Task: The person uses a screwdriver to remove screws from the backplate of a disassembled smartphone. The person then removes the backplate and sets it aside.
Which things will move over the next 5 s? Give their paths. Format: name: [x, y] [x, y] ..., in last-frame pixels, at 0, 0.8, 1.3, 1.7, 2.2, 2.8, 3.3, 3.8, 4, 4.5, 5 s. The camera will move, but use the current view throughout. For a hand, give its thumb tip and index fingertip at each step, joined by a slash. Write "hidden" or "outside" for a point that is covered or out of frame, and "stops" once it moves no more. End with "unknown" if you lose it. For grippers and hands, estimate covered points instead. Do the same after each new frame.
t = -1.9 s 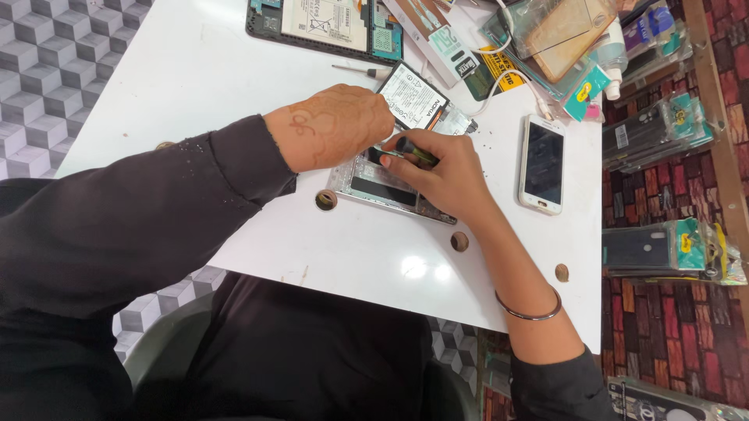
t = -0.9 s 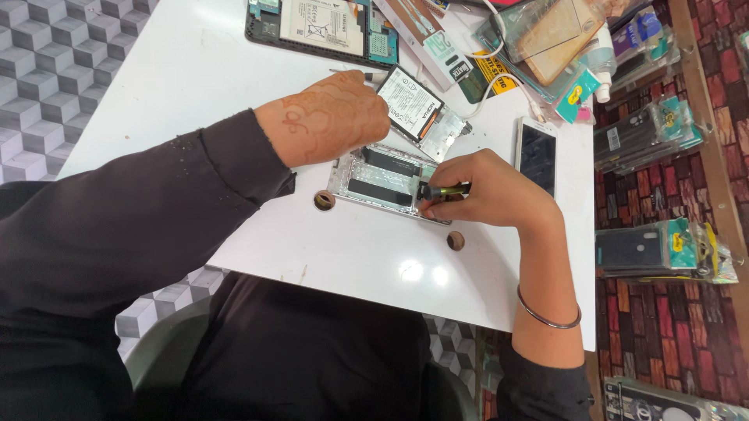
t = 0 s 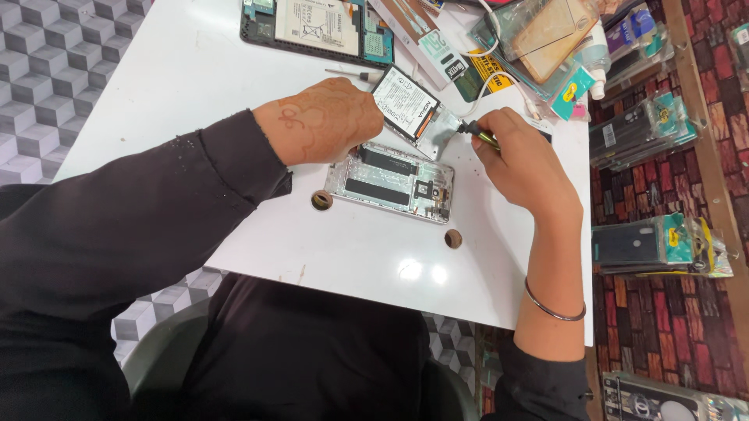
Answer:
green and black screwdriver: [482, 136] [544, 118] [588, 90] [585, 93] [495, 149] [445, 172] [524, 120] [455, 140] [429, 161] [413, 163] [466, 159]
metal backplate with Nokia battery: [414, 110] [414, 110] [414, 110] [414, 110] [414, 110] [426, 121] [464, 96] [428, 114] [397, 143] [377, 155] [388, 162]
opened silver smartphone body: [391, 182] [404, 181] [404, 181] [404, 181] [399, 168] [394, 171] [389, 171] [389, 171] [389, 171] [375, 174] [385, 176]
left hand: [348, 133]/[345, 136] [342, 141]/[346, 117] [459, 144]/[473, 139] [470, 134]/[482, 142] [376, 127]/[434, 84] [380, 127]/[417, 81] [419, 72]/[416, 72] [378, 88]/[412, 37] [336, 122]/[355, 76] [317, 164]/[344, 108] [353, 186]/[388, 123]
right hand: [475, 139]/[482, 133] [537, 119]/[543, 109] [578, 77]/[590, 83] [574, 77]/[583, 84] [460, 184]/[466, 160] [425, 198]/[424, 180] [470, 117]/[510, 85] [424, 150]/[443, 110] [400, 168]/[412, 130] [389, 188]/[395, 147] [429, 194]/[467, 175]

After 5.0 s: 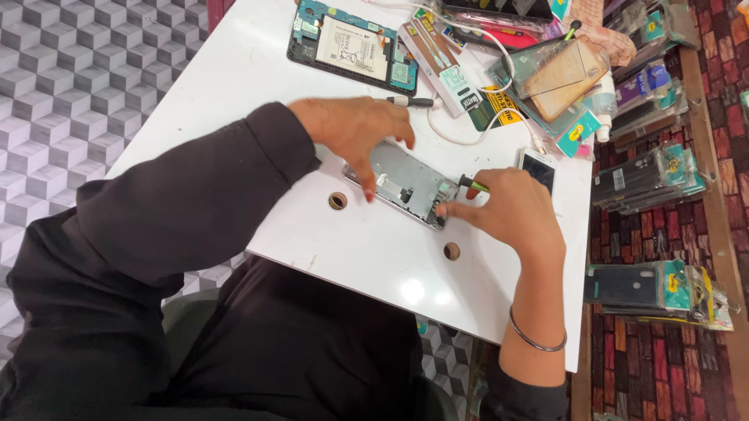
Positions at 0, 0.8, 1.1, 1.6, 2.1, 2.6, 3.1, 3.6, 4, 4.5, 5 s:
green and black screwdriver: [477, 186] [470, 172] [447, 193] [452, 199] [453, 192] [449, 198] [459, 201] [458, 203] [460, 203] stops
metal backplate with Nokia battery: [404, 180] [396, 175] [404, 173] [416, 173] [423, 168] [420, 166] [423, 165] [422, 172] stops
left hand: [369, 200]/[408, 145] [387, 226]/[416, 166] [390, 219]/[414, 164] [392, 219]/[414, 163] [393, 214]/[415, 169] [390, 215]/[427, 176] [383, 212]/[426, 152] [380, 211]/[416, 171] [382, 210]/[417, 173] [386, 215]/[421, 173] [384, 222]/[421, 174]
right hand: [440, 215]/[477, 201] [438, 216]/[462, 170] [437, 204]/[429, 187] [428, 209]/[434, 196] [430, 222]/[437, 204] [428, 222]/[436, 209] [439, 226]/[443, 210] [444, 229]/[449, 213] stops

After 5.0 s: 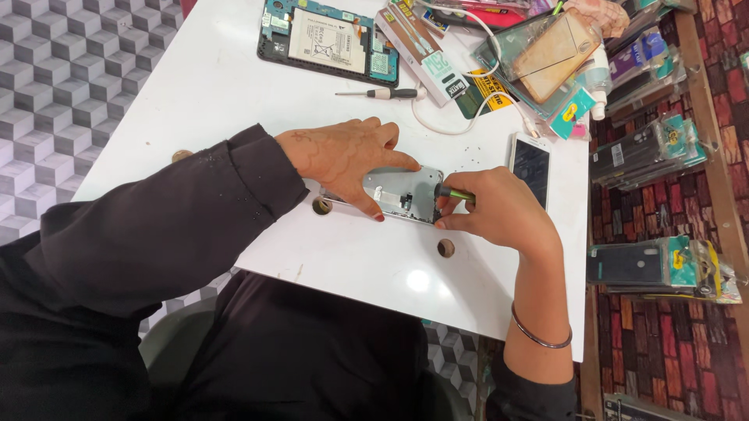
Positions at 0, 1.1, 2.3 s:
green and black screwdriver: [458, 194] [460, 177] [461, 171]
left hand: [376, 224]/[413, 169] [379, 226]/[417, 174] [394, 177]/[396, 162]
right hand: [439, 228]/[446, 209] [436, 222]/[445, 158] [420, 187]/[443, 188]

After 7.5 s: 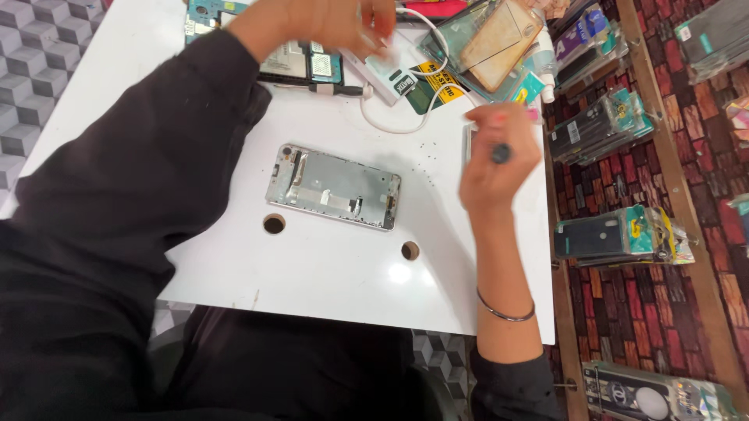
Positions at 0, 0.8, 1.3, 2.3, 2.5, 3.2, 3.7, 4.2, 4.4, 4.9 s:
green and black screwdriver: [500, 150] [470, 135] [457, 136] [425, 149] [429, 152] [428, 154] [404, 170] [386, 167] [380, 173] [375, 174]
metal backplate with Nokia battery: [335, 187] [340, 194] [336, 197] [346, 188] [349, 187] [350, 188] [350, 184] [342, 182] [335, 181] [334, 181]
left hand: [386, 77]/[387, 36] [346, 211]/[361, 180] [328, 232]/[361, 181] [344, 218]/[363, 171] [343, 218]/[364, 172] [344, 219]/[362, 172] [344, 215]/[365, 176] [341, 221]/[361, 158] [333, 232]/[361, 143] [333, 233]/[357, 151]
right hand: [497, 114]/[472, 121] [462, 143]/[445, 123] [433, 161]/[435, 141] [401, 179]/[418, 160] [404, 180]/[423, 163] [408, 186]/[423, 170] [395, 203]/[403, 187] [371, 198]/[386, 185] [380, 207]/[373, 192] [373, 213]/[365, 194]

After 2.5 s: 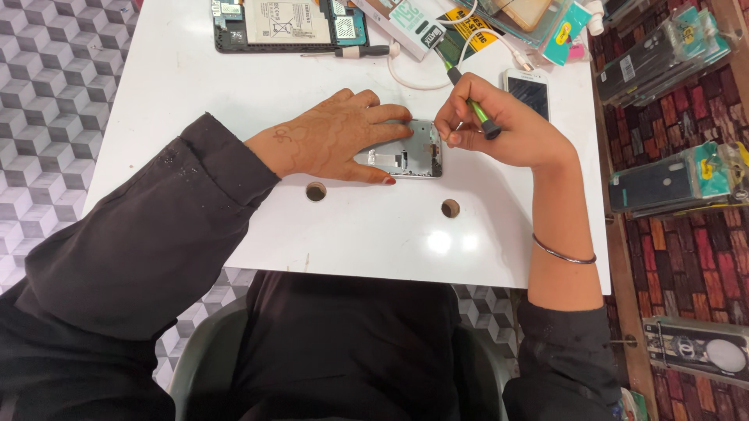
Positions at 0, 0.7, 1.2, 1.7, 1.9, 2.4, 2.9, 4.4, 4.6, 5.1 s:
green and black screwdriver: [474, 106] [474, 108] [448, 129] [429, 127] [422, 134] [418, 136] [412, 141] [489, 106] [510, 92] [467, 91]
metal backplate with Nokia battery: [393, 151] [394, 151] [394, 148] [386, 147] [379, 145] [378, 146] [376, 149] [385, 151] stops
left hand: [388, 184]/[404, 136] [388, 185]/[403, 136] [388, 181]/[406, 140] [386, 188]/[401, 122] [378, 199]/[400, 105] [378, 200]/[396, 115] [379, 201]/[396, 120] [380, 200]/[399, 125] [383, 199]/[400, 130] [385, 195]/[402, 134]
right hand: [448, 140]/[468, 119] [454, 144]/[470, 126] [439, 164]/[448, 146] [415, 161]/[430, 146] [424, 170]/[417, 154] [418, 176]/[410, 157] [426, 163]/[411, 161] [424, 121]/[450, 116] [524, 85]/[486, 74] [444, 88]/[446, 75]

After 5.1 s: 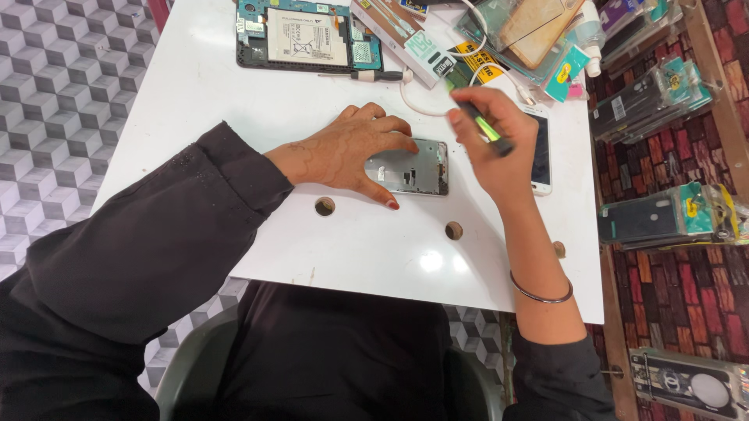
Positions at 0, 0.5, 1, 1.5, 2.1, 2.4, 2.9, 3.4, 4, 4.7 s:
green and black screwdriver: [477, 118] [462, 100] [469, 96] [478, 101] [447, 129] [441, 132] [435, 142] [443, 153] [440, 159] [450, 154]
left hand: [392, 211]/[412, 154] [392, 212]/[412, 155] [394, 211]/[415, 151] [394, 210]/[417, 146] [394, 211]/[413, 148] [393, 210]/[410, 150] [393, 210]/[410, 153] [399, 195]/[418, 151] stops
right hand: [456, 114]/[458, 102] [442, 113]/[481, 89] [445, 111]/[502, 67] [445, 124]/[512, 78] [429, 162]/[464, 95] [427, 164]/[458, 98] [423, 171]/[447, 107] [441, 155]/[462, 137] [437, 163]/[466, 152] [443, 151]/[483, 136]

